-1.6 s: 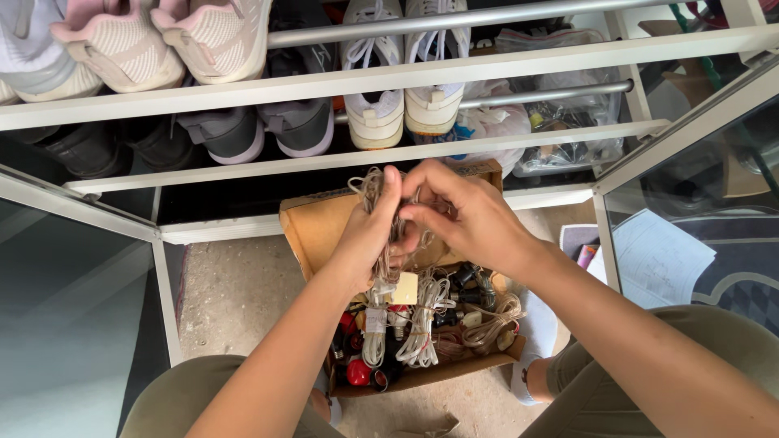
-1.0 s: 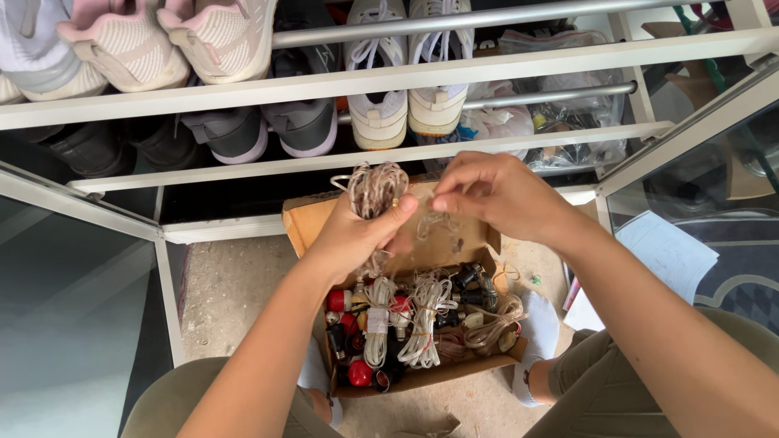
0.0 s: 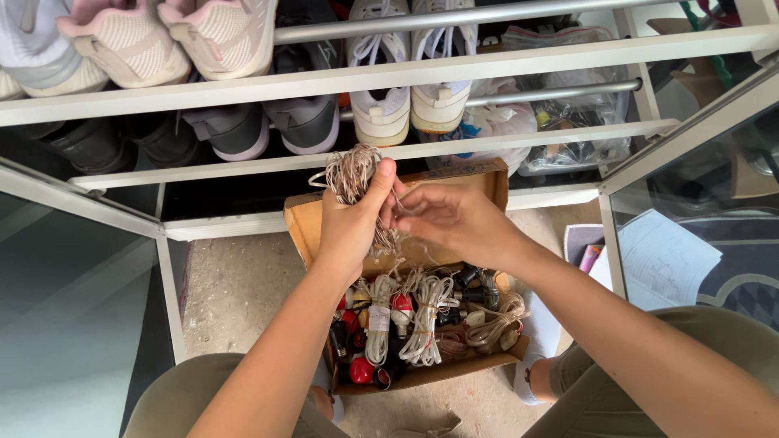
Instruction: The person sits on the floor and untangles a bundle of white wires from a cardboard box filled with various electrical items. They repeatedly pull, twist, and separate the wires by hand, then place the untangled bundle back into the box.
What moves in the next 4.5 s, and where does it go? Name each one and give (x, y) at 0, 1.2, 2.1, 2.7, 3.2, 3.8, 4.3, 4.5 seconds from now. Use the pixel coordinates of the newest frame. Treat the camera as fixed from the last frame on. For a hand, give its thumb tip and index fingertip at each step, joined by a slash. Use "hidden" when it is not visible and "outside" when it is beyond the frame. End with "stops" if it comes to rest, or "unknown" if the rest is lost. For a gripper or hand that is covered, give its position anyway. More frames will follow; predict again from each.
bundle of pale string-light wire with plug: (364, 197) (290, 176) (396, 219) (387, 211) (364, 202) (331, 190) (381, 216) (384, 218)
left hand: (389, 161)/(395, 191) (284, 125)/(306, 165) (442, 215)/(419, 235) (418, 189)/(421, 203) (363, 159)/(379, 183) (362, 154)/(360, 179) (414, 186)/(411, 206) (417, 190)/(418, 217)
right hand: (401, 222)/(387, 209) (416, 233)/(412, 235) (453, 178)/(455, 175) (432, 205)/(404, 184) (407, 202)/(410, 190) (435, 205)/(436, 205) (424, 204)/(427, 196) (423, 208)/(426, 199)

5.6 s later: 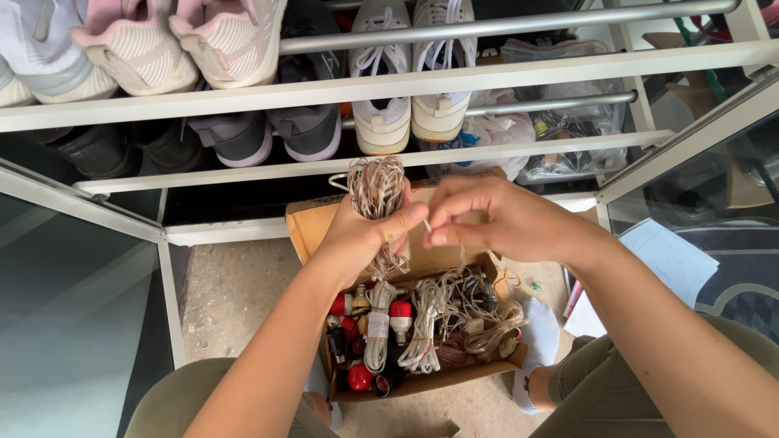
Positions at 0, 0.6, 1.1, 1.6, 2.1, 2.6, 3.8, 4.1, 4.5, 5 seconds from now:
bundle of pale string-light wire with plug: (380, 209) (402, 218) (389, 208) (347, 201) (303, 182) (385, 206) (401, 218) (393, 210) (327, 190) (297, 172)
left hand: (425, 207)/(412, 206) (454, 230)/(441, 212) (416, 182)/(420, 200) (336, 151)/(361, 181) (299, 130)/(319, 171) (415, 183)/(420, 203) (446, 219)/(436, 220) (429, 193)/(423, 210) (327, 144)/(346, 183) (321, 132)/(317, 166)
right hand: (435, 237)/(428, 240) (424, 192)/(434, 184) (426, 182)/(427, 152) (381, 244)/(382, 195) (433, 226)/(431, 226) (423, 209)/(425, 204) (432, 195)/(432, 187) (431, 179)/(419, 157) (402, 255)/(387, 226) (407, 253)/(400, 241)

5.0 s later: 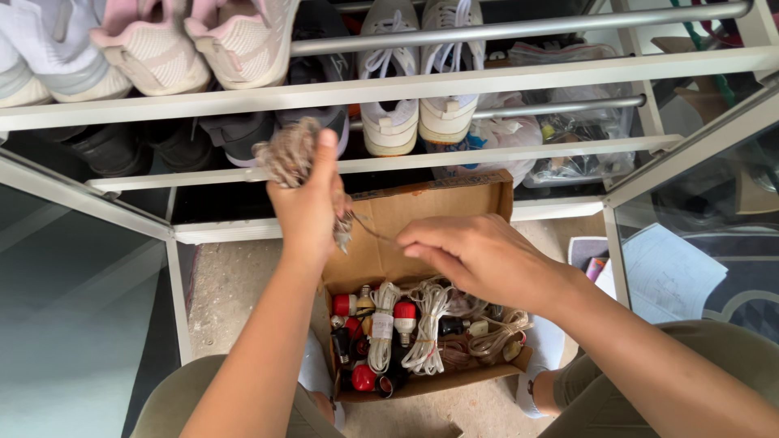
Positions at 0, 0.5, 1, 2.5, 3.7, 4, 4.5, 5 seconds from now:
bundle of pale string-light wire with plug: (304, 174) (392, 213) (408, 223) (402, 216) (277, 185) (284, 190) (436, 250) (424, 316)
left hand: (328, 134)/(325, 168) (418, 183)/(421, 212) (446, 214)/(431, 236) (433, 193)/(434, 197) (244, 144)/(269, 163) (272, 148)/(293, 170) (462, 262)/(449, 260) (471, 301)/(461, 297)
right hand: (413, 255)/(406, 243) (413, 233)/(416, 222) (440, 213)/(442, 202) (441, 203)/(409, 168) (448, 212)/(441, 214) (452, 208)/(448, 194) (437, 209)/(421, 172) (406, 251)/(430, 256)

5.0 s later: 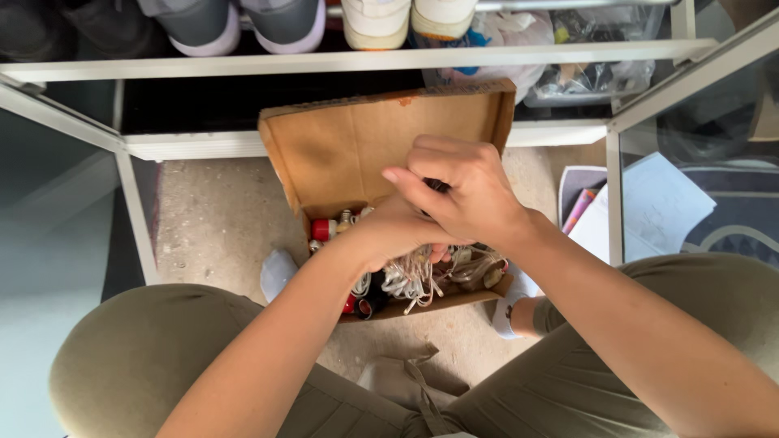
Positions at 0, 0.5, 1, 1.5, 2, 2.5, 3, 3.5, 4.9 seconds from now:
bundle of pale string-light wire with plug: (411, 255) (286, 132) (290, 140) (369, 177) (330, 175) (418, 202) (409, 192) (409, 194) (287, 152)
left hand: (466, 240)/(454, 235) (310, 87)/(311, 90) (316, 103)/(314, 92) (398, 154)/(393, 155) (344, 143)/(339, 153) (445, 183)/(442, 207) (450, 193)/(446, 180) (454, 196)/(453, 182) (296, 102)/(307, 132)
right hand: (392, 177)/(422, 184) (397, 204)/(392, 218) (401, 216)/(388, 146) (417, 236)/(413, 230) (429, 236)/(411, 221) (435, 202)/(435, 191) (459, 200)/(459, 194) (448, 167)/(455, 158) (441, 216)/(429, 203)

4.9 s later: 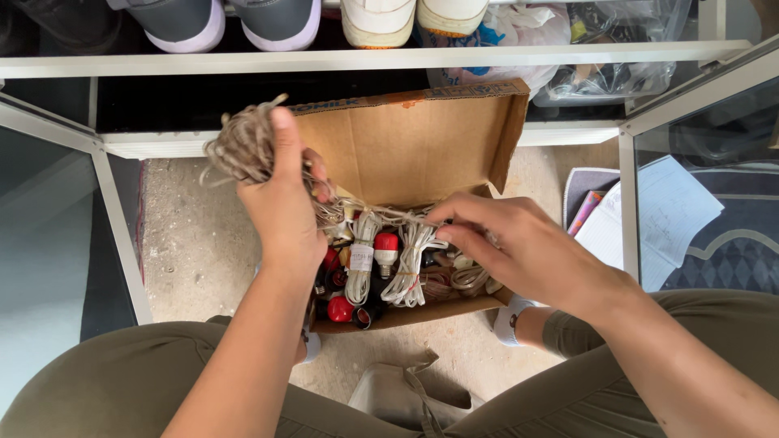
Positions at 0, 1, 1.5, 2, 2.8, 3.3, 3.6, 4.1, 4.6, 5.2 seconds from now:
bundle of pale string-light wire with plug: (278, 167) (386, 209) (425, 229) (416, 228) (423, 216) (418, 216) (420, 218) (350, 184) (290, 179) (390, 205)
left hand: (289, 111)/(300, 143) (409, 169)/(412, 194) (445, 227)/(455, 239) (464, 243)/(451, 233) (475, 242)/(463, 204) (467, 222)/(463, 203) (465, 225)/(460, 204) (343, 142)/(375, 168) (287, 123)/(304, 162) (417, 170)/(413, 193)
right hand: (446, 242)/(434, 225) (437, 255)/(426, 244) (438, 257)/(454, 231) (471, 232)/(473, 217) (463, 197)/(470, 184) (454, 195)/(465, 181) (458, 196)/(461, 184) (435, 213)/(425, 214) (451, 218)/(443, 221) (434, 245)/(423, 235)

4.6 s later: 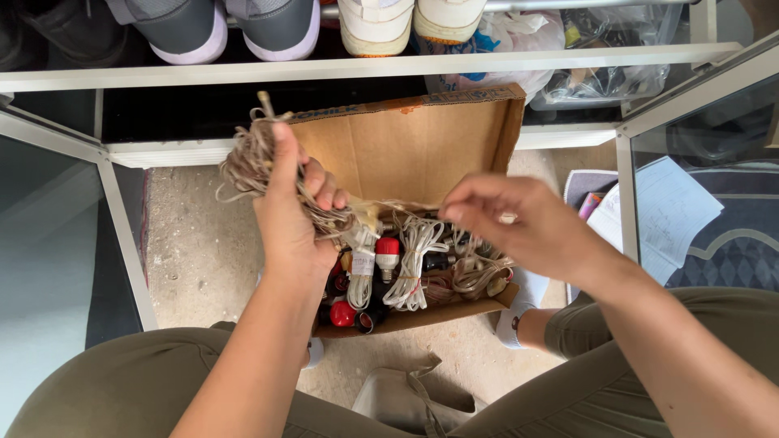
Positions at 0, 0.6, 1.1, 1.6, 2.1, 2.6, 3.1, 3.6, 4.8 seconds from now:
bundle of pale string-light wire with plug: (290, 185) (388, 209) (414, 229) (379, 206) (406, 212) (370, 199) (389, 204) (353, 196) (415, 228)
left hand: (286, 130)/(303, 168) (414, 173)/(411, 197) (441, 198)/(452, 217) (410, 175)/(421, 199) (445, 193)/(447, 196) (382, 158)/(401, 175) (409, 168)/(414, 191) (323, 138)/(354, 188) (432, 202)/(435, 228)
right hand: (448, 220)/(440, 223) (431, 247)/(420, 236) (450, 209)/(451, 199) (456, 204)/(444, 199) (442, 194)/(437, 185) (462, 178)/(456, 188) (465, 194)/(451, 200) (430, 261)/(426, 156) (455, 211)/(473, 196)

